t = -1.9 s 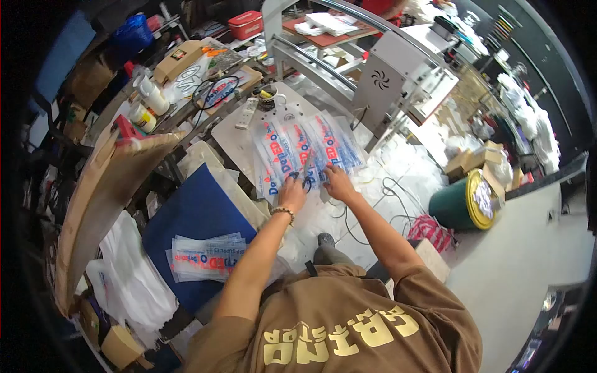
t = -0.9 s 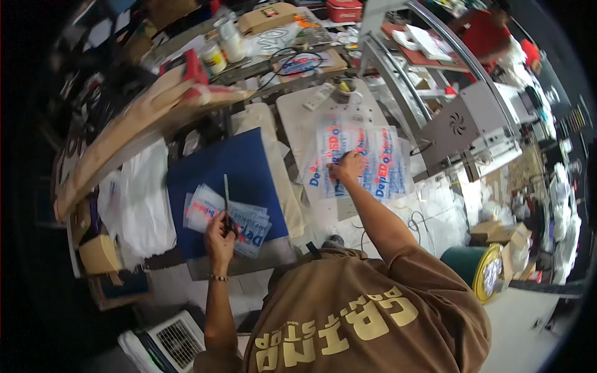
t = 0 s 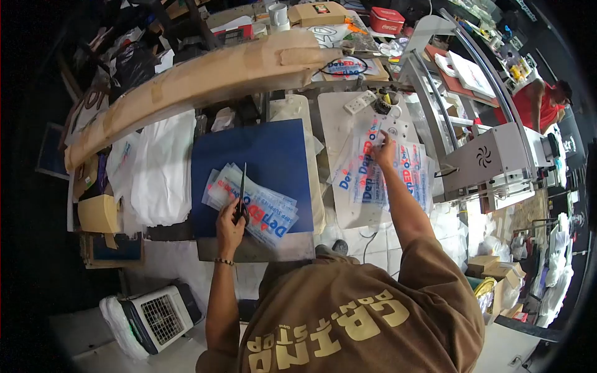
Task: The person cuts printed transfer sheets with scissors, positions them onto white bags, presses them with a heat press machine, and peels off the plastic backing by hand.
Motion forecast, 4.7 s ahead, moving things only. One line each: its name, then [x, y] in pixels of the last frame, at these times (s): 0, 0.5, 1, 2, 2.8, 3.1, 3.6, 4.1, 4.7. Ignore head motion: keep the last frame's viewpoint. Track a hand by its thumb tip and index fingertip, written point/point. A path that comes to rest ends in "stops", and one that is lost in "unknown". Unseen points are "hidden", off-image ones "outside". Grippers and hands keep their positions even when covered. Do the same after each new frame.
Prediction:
black-handled scissors: [242, 198] [239, 201] [241, 201] [211, 211] [219, 208] [239, 199] [270, 201] [364, 183] [358, 188]
stack of printed transfer sheets: [254, 204] [254, 204] [254, 204] [246, 207] [321, 169] [361, 172] [380, 176] [380, 177] [387, 175]
single printed transfer sheet: [383, 149] [384, 151] [360, 136] hidden hidden hidden hidden hidden hidden
left hand: [241, 214]/[237, 197] [247, 214]/[239, 200] [247, 217]/[239, 205] [227, 215]/[215, 209] [231, 220]/[222, 210] [244, 213]/[235, 207] [263, 218]/[262, 212] [355, 193]/[354, 192] [173, 197]/[174, 196]
right hand: [369, 145]/[381, 127] [389, 140]/[393, 127] [366, 136]/[362, 127] [248, 201]/[254, 174] [335, 166]/[342, 154] [370, 165]/[372, 152] [388, 169]/[393, 158] [391, 178]/[396, 167] [298, 182]/[298, 176]

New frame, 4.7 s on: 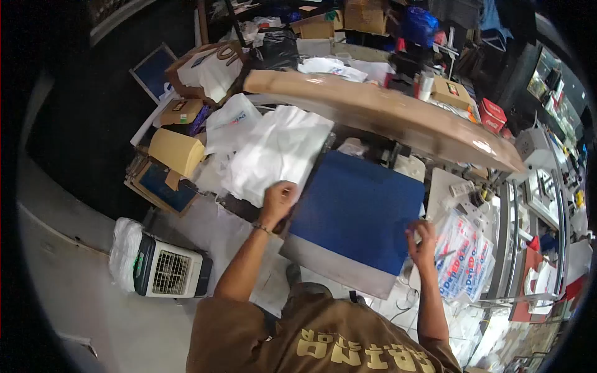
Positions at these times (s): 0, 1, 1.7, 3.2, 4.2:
white printed bag: [231, 124] [230, 121] [274, 158] [358, 228] hidden
heat press upper platen with handle: [387, 114] [387, 114] [387, 114] [385, 119] [364, 228]
left hand: [297, 187]/[296, 186] [233, 142]/[233, 141] [270, 206]/[277, 198] unknown
right hand: [410, 231]/[413, 226] [313, 210]/[322, 194] [339, 179]/[324, 185] [377, 282]/[370, 279] [329, 291]/[343, 275]

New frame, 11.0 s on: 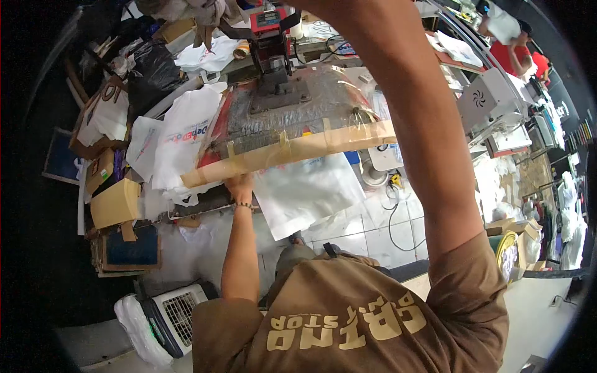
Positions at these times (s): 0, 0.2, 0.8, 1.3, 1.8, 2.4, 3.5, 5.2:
white printed bag: [306, 191] [307, 194] hidden hidden hidden hidden hidden [216, 152]
heat press upper platen with handle: [289, 117] [288, 127] [285, 118] [297, 147] [300, 147] [299, 145] [299, 146] [285, 66]
left hand: [250, 164]/[236, 157] [254, 166]/[240, 157] [275, 218]/[268, 211] [316, 186]/[307, 175] [285, 122]/[270, 115] [288, 119]/[275, 113] [288, 118]/[275, 114] [174, 149]/[169, 143]

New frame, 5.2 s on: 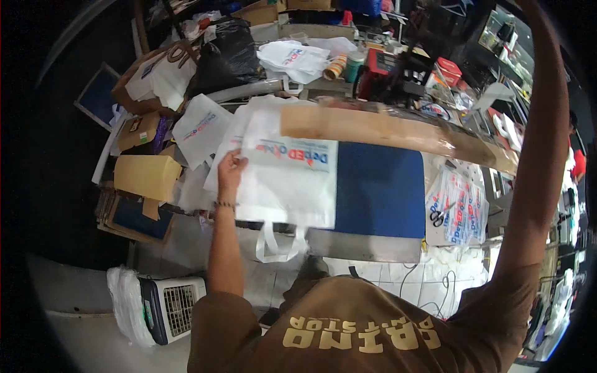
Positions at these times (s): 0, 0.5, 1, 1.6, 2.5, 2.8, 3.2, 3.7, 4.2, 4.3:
white printed bag: [285, 173] [265, 149] stops
white printed bag: [200, 128] [200, 128] [201, 129] [134, 165] [381, 198] [378, 207] [379, 203] [386, 206] [432, 272] [432, 272]
heat press upper platen with handle: [396, 126] [417, 132] [416, 133] [390, 87] [390, 87] [390, 87] [390, 87] [353, 79] [373, 200] [381, 206]
left hand: [247, 158]/[242, 149] [200, 149]/[193, 153] [180, 140]/[175, 142] [105, 171]/[109, 157] [298, 217]/[288, 206] [322, 240]/[316, 233] [330, 236]/[327, 225] unknown

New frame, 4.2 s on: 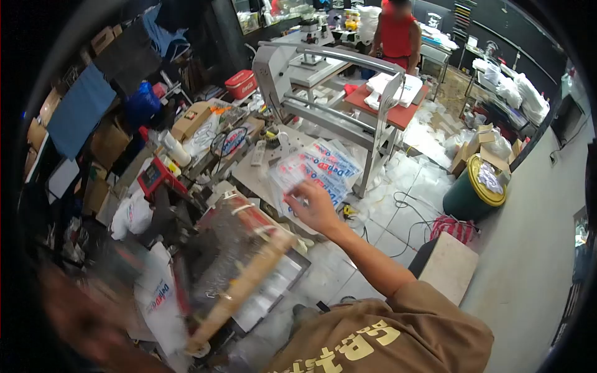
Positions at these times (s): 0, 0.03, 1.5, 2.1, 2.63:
heat press upper platen with handle: [233, 266] [239, 265] [248, 253] stops
left hand: [98, 307]/[66, 283] [139, 327]/[106, 309] [209, 258]/[203, 258] stops
right hand: [288, 202]/[290, 198] [280, 209]/[282, 204] [252, 331]/[267, 318] stops

